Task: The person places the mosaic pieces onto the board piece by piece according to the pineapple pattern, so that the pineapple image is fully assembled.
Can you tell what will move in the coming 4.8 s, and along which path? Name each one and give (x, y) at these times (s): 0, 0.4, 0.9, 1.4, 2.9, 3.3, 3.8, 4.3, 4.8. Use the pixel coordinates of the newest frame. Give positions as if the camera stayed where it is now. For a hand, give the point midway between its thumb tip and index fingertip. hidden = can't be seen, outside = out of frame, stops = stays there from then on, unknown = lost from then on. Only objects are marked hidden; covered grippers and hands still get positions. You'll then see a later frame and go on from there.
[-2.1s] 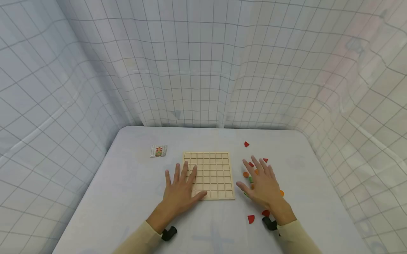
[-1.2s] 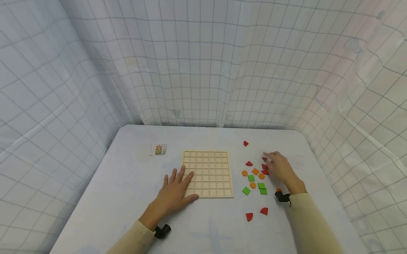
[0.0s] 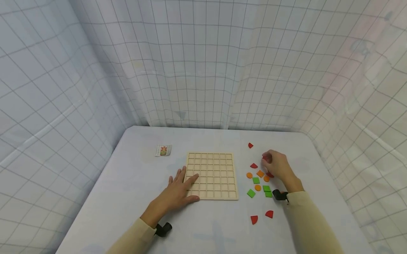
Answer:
red triangle tile: (265, 157) (251, 156) (233, 158) (216, 161) (209, 162) stops
right hand: (255, 159) (243, 158) (225, 161) (210, 161) (203, 161) (216, 158) (242, 165) (251, 173) (251, 174)

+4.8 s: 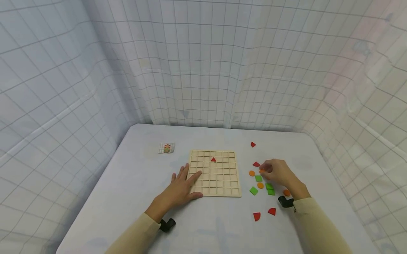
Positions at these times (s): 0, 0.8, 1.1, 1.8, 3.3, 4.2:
orange square tile: (262, 171) (262, 168) (256, 166) (235, 163) (212, 165) (214, 165)
right hand: (253, 172) (253, 167) (247, 165) (226, 163) (206, 166) (218, 167)

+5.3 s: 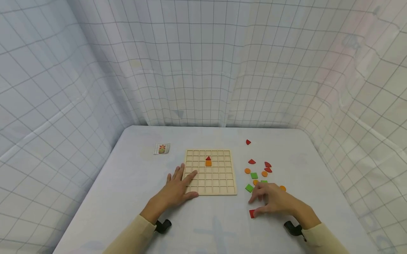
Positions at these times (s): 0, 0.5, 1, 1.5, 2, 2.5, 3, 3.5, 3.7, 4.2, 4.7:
red quarter-circle tile: (252, 213) (251, 211) (248, 206) (244, 193) (238, 178) (229, 170) (224, 166) (219, 164) (218, 164) (216, 164) (215, 165)
right hand: (244, 209) (242, 212) (240, 207) (236, 194) (229, 180) (221, 172) (216, 168) (211, 165) (210, 165) stops

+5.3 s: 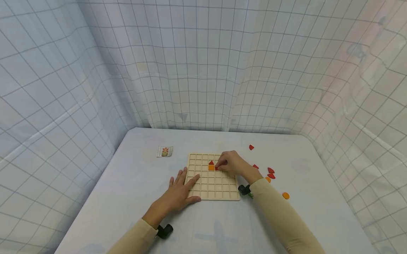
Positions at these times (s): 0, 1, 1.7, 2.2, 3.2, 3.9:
red quarter-circle tile: (251, 147) hidden (250, 149) (246, 152) (238, 154) (214, 162)
right hand: (210, 168) (233, 149) (240, 150) (238, 153) (230, 155) (209, 163)

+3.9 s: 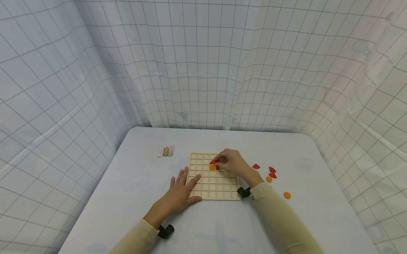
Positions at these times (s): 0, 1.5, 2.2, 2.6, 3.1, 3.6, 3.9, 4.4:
red quarter-circle tile: (214, 162) (205, 166) stops
right hand: (210, 163) (198, 168) (198, 167) (202, 165) (216, 162) (232, 166) (241, 172) (245, 178)

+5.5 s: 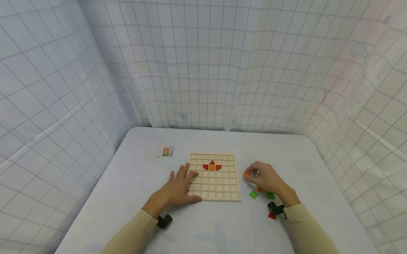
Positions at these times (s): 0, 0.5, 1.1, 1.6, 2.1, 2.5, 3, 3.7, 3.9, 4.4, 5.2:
orange round tile: (245, 175) (232, 174) (218, 174) (214, 174) stops
red quarter-circle tile: (256, 167) (256, 167) (256, 167) (256, 167) (256, 167) (256, 167) (256, 167) (256, 167) (256, 167) (253, 168) (243, 169)
right hand: (239, 176) (225, 175) (211, 174) (209, 176) (206, 176) (209, 176) (229, 168) (248, 169) (246, 170) (244, 171) (234, 171)

